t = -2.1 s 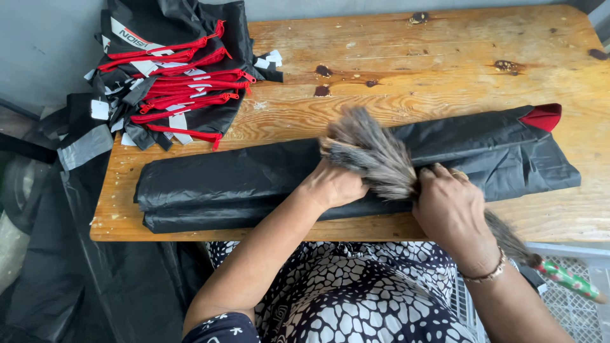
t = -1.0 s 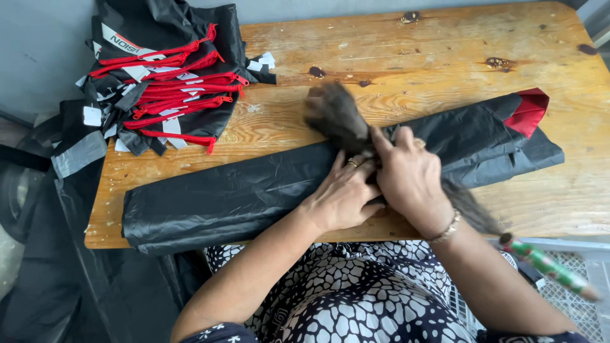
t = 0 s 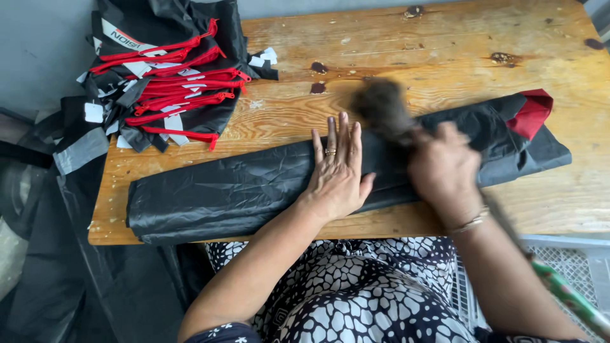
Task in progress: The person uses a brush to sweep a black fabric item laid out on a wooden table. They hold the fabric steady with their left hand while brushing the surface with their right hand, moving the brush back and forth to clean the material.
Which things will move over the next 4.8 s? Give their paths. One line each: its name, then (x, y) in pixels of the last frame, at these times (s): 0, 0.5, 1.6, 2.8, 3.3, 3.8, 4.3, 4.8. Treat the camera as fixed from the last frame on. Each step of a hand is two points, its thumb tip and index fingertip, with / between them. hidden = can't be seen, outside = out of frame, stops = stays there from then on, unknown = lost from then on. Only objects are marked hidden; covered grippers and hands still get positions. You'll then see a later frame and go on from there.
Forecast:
feather duster with green handle: (400, 129) (378, 136) (456, 98) (398, 121) (343, 145) (463, 103) (391, 121) (340, 147)
left hand: (372, 177)/(357, 125) (373, 179)/(364, 149) (375, 170)/(333, 129) (365, 162)/(335, 122) (363, 158)/(328, 119) (363, 159)/(327, 119) (357, 159)/(320, 119) (356, 155)/(323, 116)
right hand: (419, 146)/(414, 132) (398, 162)/(393, 149) (465, 122)/(463, 97) (417, 140)/(410, 126) (347, 173)/(351, 168) (472, 132)/(465, 116) (408, 135)/(402, 128) (343, 173)/(345, 172)

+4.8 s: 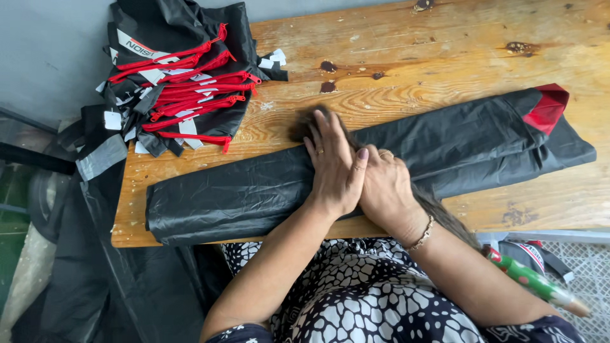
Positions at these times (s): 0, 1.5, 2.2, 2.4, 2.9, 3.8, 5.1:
feather duster with green handle: (351, 143) (366, 131) (365, 132) (440, 99) (358, 141) (444, 109) (423, 111)
long folded black fabric with red corner: (368, 170) (368, 170) (371, 174) (370, 173) (389, 168) (412, 169) (470, 153)
left hand: (367, 150)/(333, 112) (378, 190)/(380, 159) (390, 198)/(380, 165) (380, 200)/(361, 150) (374, 205)/(342, 146) (348, 201)/(323, 155) (351, 161)/(315, 122)
right hand: (355, 169)/(357, 168) (385, 151)/(374, 135) (388, 147)/(375, 132) (457, 116)/(448, 105) (384, 160)/(367, 139) (465, 132)/(454, 113) (440, 125)/(432, 118)

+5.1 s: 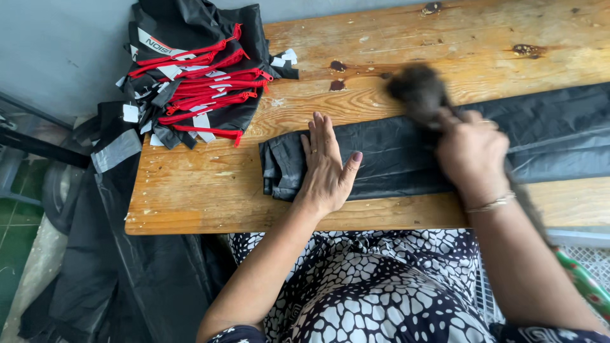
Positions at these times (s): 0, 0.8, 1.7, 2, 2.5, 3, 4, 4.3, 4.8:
feather duster with green handle: (431, 110) (436, 105) (410, 116) (324, 151) (346, 139) (407, 108) (324, 147) (458, 107) (341, 143)
long folded black fabric with red corner: (477, 148) (501, 143) (518, 141) stops
left hand: (361, 154)/(326, 117) (321, 136)/(310, 128) (317, 169)/(306, 120) (317, 171)/(301, 125) (319, 168)/(305, 125) (319, 171)/(302, 126) (318, 170)/(295, 128) stops
right hand: (447, 124)/(440, 116) (452, 131)/(443, 115) (423, 132)/(417, 124) (348, 170)/(333, 148) (370, 159)/(360, 145) (422, 131)/(412, 114) (345, 164)/(331, 148) (465, 117)/(462, 112) (367, 159)/(352, 143)

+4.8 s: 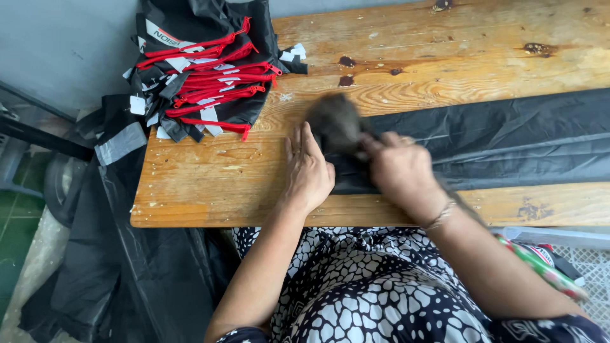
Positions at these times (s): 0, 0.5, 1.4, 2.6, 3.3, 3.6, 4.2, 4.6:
feather duster with green handle: (351, 139) (409, 120) (365, 139) (555, 100) (555, 97) (422, 114) (534, 90) (390, 125)
long folded black fabric with red corner: (534, 141) (527, 142) (524, 148) (440, 151) (418, 152) stops
left hand: (324, 167)/(307, 124) (331, 156)/(303, 138) (334, 152)/(315, 136) (361, 147)/(371, 150) (382, 153)/(391, 133) (385, 155)/(391, 134) (386, 157)/(390, 137) (380, 162)/(383, 146)
right hand: (377, 156)/(362, 139) (425, 136)/(419, 129) (389, 160)/(377, 140) (558, 124)/(555, 106) (559, 124)/(550, 106) (442, 137)/(430, 118) (535, 118)/(531, 109) (411, 145)/(402, 128)

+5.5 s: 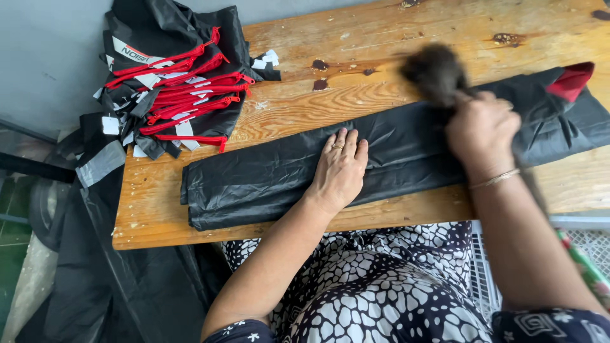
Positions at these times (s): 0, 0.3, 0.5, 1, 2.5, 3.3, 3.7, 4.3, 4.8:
feather duster with green handle: (448, 93) (468, 86) (375, 127) (441, 99) (422, 106) (385, 115) (426, 101) (365, 130) (512, 83)
left hand: (359, 162)/(364, 141) (360, 158)/(366, 137) (358, 157)/(372, 134) (370, 151)/(365, 146) (371, 167)/(375, 131) (366, 167)/(373, 139) (363, 165)/(372, 140) (370, 171)/(370, 155) (365, 166)/(373, 143)
right hand: (464, 114)/(456, 107) (477, 111)/(471, 104) (392, 146)/(385, 128) (447, 106)/(454, 113) (430, 110)/(441, 121) (408, 126)/(395, 118) (446, 122)/(436, 113) (385, 153)/(378, 131) (520, 96)/(514, 97)

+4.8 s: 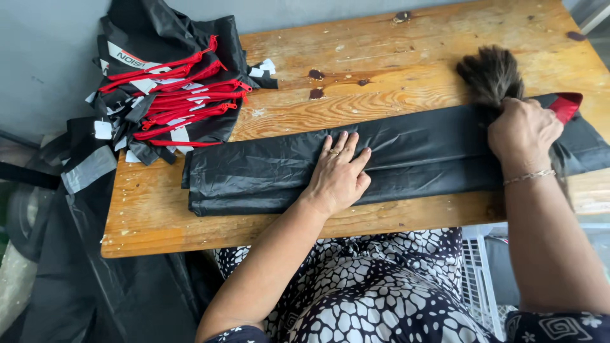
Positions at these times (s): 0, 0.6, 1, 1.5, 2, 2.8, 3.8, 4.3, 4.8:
feather duster with green handle: (499, 95) (429, 105) (479, 94) (447, 104) (350, 143) (351, 142) (410, 131) (471, 100) (465, 107)
long folded black fabric with red corner: (398, 158) (398, 158) (398, 158) (391, 155) (390, 154) (389, 157) (374, 176) (367, 175) (367, 175)
left hand: (362, 172)/(370, 150) (362, 175)/(369, 150) (361, 173)/(367, 151) (345, 172)/(354, 153) (344, 162)/(323, 137) (361, 165)/(335, 152) (406, 150)/(374, 116) (402, 147)/(376, 113) (391, 180)/(397, 145)
right hand: (507, 108)/(501, 108) (448, 126)/(440, 116) (494, 122)/(487, 115) (464, 123)/(460, 120) (372, 157)/(363, 144) (373, 154)/(365, 149) (426, 149)/(426, 146) (482, 121)/(483, 118) (481, 126)/(473, 118)

